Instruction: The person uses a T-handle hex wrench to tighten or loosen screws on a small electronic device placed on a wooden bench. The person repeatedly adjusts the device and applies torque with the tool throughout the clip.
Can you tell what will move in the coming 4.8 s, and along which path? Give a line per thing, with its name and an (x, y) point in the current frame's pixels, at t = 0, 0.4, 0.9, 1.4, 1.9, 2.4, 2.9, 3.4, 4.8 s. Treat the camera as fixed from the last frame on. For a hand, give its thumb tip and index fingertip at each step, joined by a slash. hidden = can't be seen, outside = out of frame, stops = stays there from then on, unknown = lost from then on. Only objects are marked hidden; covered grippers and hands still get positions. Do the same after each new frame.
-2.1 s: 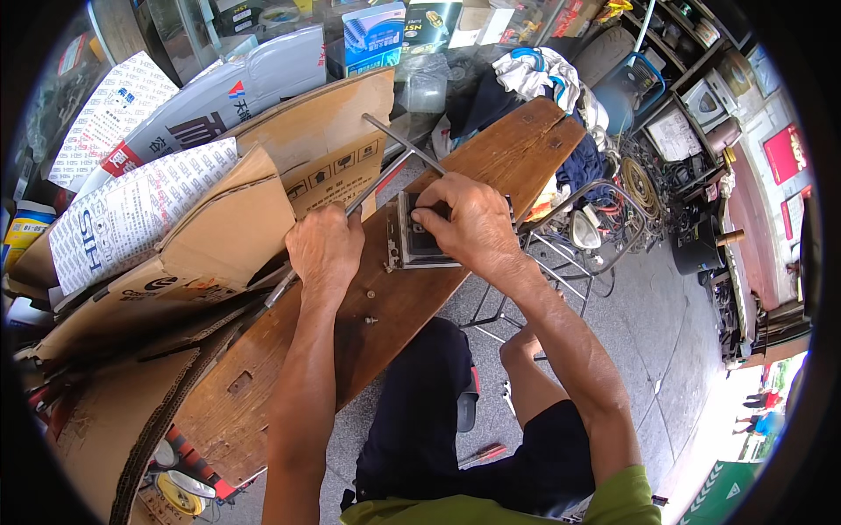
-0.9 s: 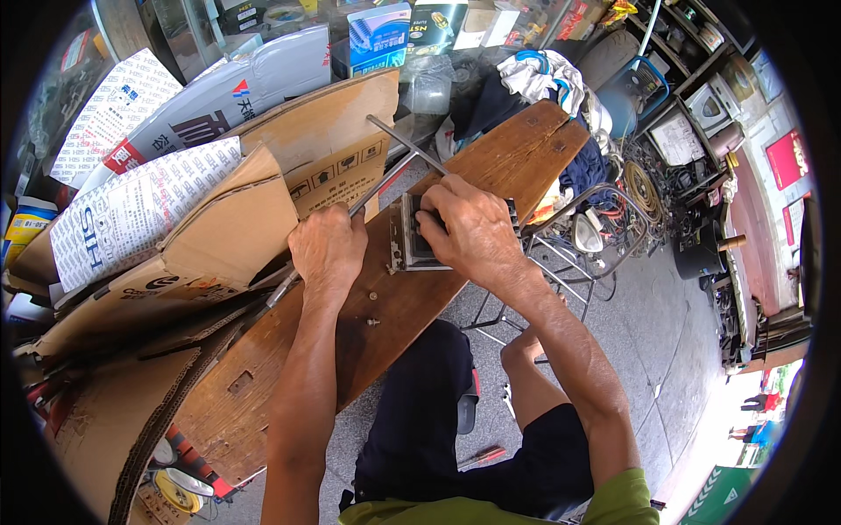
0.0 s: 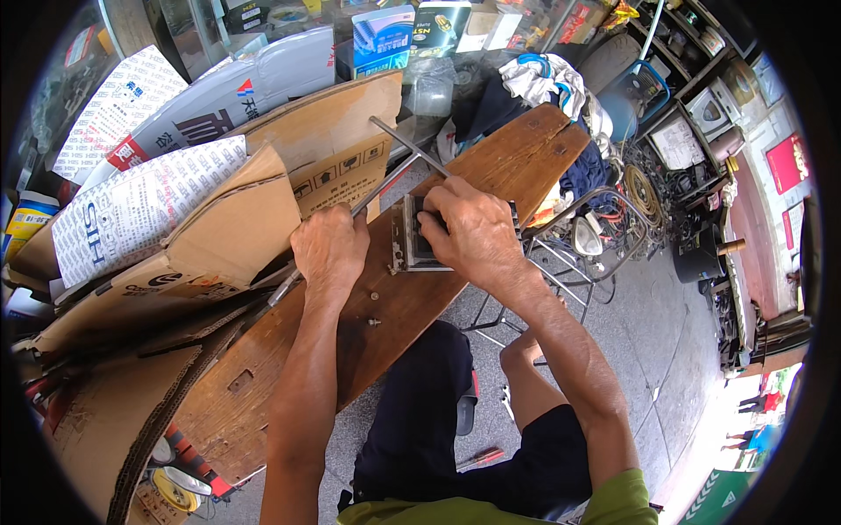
small metal bolt: (393, 269) (391, 262) (390, 247) (425, 229) (424, 229) (423, 226) (423, 225) (422, 225) (415, 230)
right hand: (428, 218)/(435, 209) (394, 297)/(392, 291) (406, 265)/(394, 251) (440, 228)/(435, 220) (433, 233)/(430, 223) (426, 225)/(433, 222) (428, 224)/(436, 223) (424, 222)/(435, 222) (375, 315)/(371, 307)

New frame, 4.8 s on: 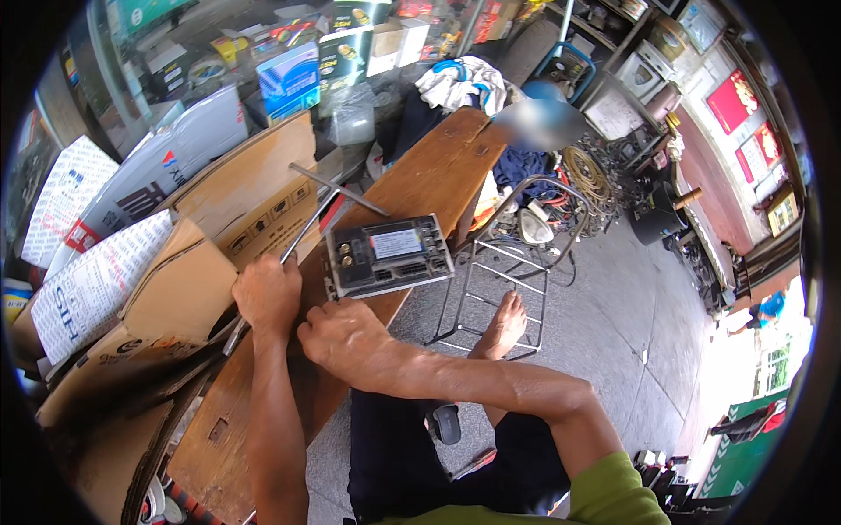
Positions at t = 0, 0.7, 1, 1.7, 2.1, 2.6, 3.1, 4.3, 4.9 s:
small metal bolt: (306, 328) (425, 221) (435, 220) (433, 220) (424, 225) stops
right hand: (326, 346)/(320, 340) (430, 207)/(420, 207) (440, 214)/(439, 214) (435, 220)/(428, 212) (433, 229)/(427, 225) (435, 228)/(434, 225) stops

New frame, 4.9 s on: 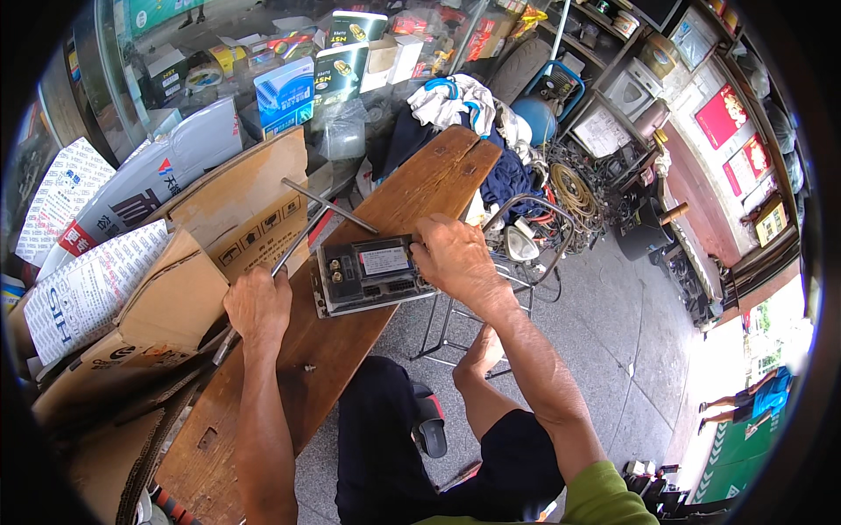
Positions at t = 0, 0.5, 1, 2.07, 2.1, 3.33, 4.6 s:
small metal bolt: (309, 367) (309, 367) (309, 367) (294, 363) (295, 362) (418, 256) (418, 256)
right hand: (420, 244)/(424, 241) (422, 246)/(422, 242) (418, 249)/(420, 241) (308, 389)/(304, 384) (310, 387)/(306, 382) (422, 260)/(419, 253) (424, 259)/(424, 254)

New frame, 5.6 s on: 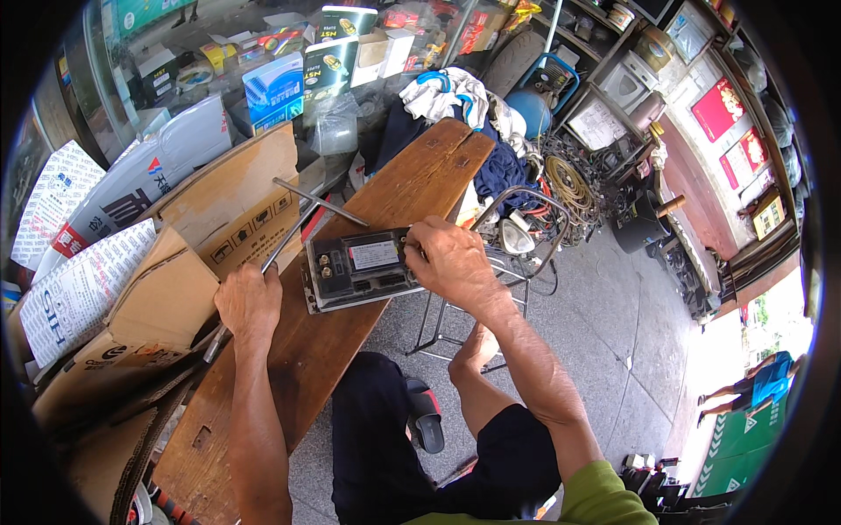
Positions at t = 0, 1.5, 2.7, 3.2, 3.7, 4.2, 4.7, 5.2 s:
steel T-handle wrench: (265, 268) (263, 267) (264, 265) (263, 264) (252, 256) (240, 248) (237, 240) (211, 238)
small metal bolt: (407, 249) (407, 244) (404, 242) (432, 263) hidden hidden hidden hidden
left hand: (270, 266)/(255, 278) (268, 266)/(255, 275) (269, 263)/(254, 276) (269, 263)/(252, 275) (262, 253)/(247, 259) (254, 246)/(236, 248) (246, 244)/(231, 246) (214, 243)/(200, 246)
right hand: (413, 250)/(417, 246) (410, 237)/(415, 235) (404, 236)/(415, 235) (585, 282)/(573, 267) (425, 359)/(426, 349) (403, 331)/(407, 322) (506, 432)/(510, 423) (672, 490)/(657, 488)

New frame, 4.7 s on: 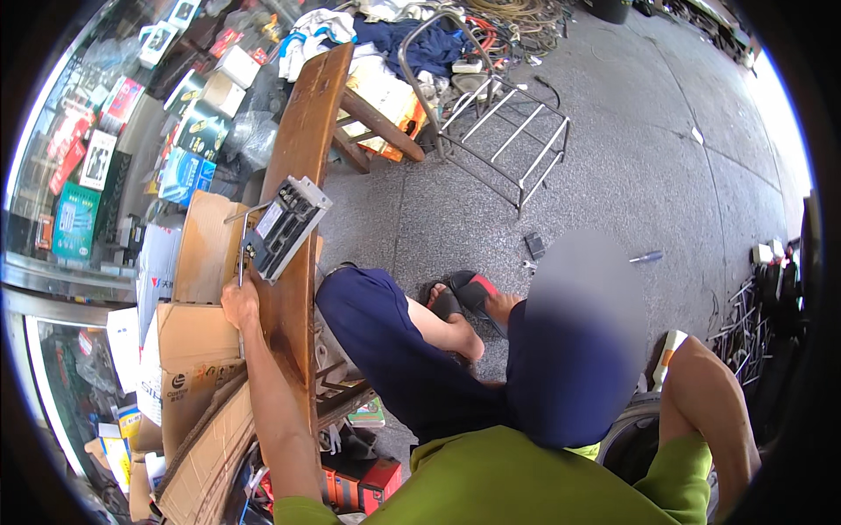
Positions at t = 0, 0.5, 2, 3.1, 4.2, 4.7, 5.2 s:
steel T-handle wrench: (242, 272) (234, 283) (239, 345) (268, 288) hidden hidden (263, 286)
small metal bolt: hidden hidden hidden hidden hidden (497, 123) (458, 189)
left hand: (246, 270)/(244, 278) (236, 285)/(233, 293) (406, 277)/(406, 275) (248, 295)/(255, 307) (260, 276)/(272, 299) (263, 263)/(273, 278) (255, 264)/(269, 277)
right hand: (517, 293)/(516, 282) (739, 374)/(717, 359) (360, 222)/(358, 223) (324, 192)/(324, 190) (507, 211)/(512, 206) (490, 131)/(495, 122) (454, 205)/(451, 189)

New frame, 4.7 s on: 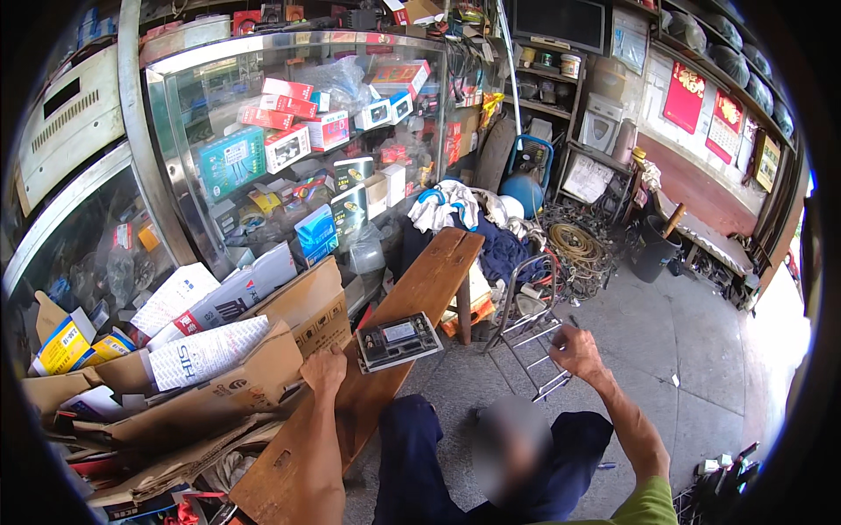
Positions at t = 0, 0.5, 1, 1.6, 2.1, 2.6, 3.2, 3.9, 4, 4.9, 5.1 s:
steel T-handle wrench: hidden (319, 361) (318, 368) (318, 374) (320, 378) stops
small metal bolt: (557, 346) (527, 376) (498, 368) (442, 329) (431, 326) (431, 329) (424, 328) stops
right hand: (552, 350)/(556, 345) (521, 384)/(522, 374) (488, 378)/(491, 368) (447, 332)/(442, 331) (433, 316)/(431, 321) (433, 328)/(428, 327) (431, 335)/(432, 330) stops

